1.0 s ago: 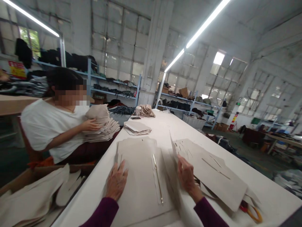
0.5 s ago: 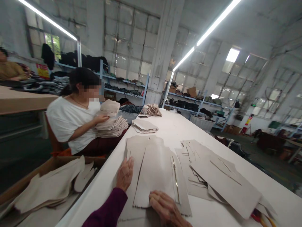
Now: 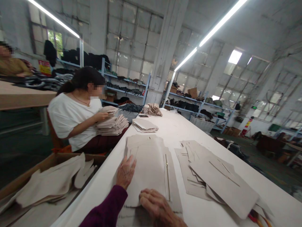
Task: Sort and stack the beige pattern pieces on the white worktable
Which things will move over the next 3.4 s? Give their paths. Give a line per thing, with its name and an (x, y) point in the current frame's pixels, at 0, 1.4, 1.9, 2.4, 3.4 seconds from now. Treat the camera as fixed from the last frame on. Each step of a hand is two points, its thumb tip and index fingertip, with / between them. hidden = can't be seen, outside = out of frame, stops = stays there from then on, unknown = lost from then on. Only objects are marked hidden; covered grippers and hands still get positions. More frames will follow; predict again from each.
beige fabric panel with zipper: (222, 177) (222, 177) (226, 177) (193, 165) (191, 148)
right hand: (143, 206)/(139, 208) (168, 168)/(171, 159) (204, 180)/(203, 172) (197, 162)/(195, 168) (210, 143)/(207, 144)

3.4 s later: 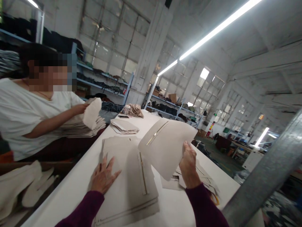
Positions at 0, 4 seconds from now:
beige fabric panel with zipper: (168, 146) (126, 173)
left hand: (119, 169)/(113, 157) (113, 165)/(109, 157)
right hand: (182, 142)/(180, 143) (173, 170)/(169, 163)

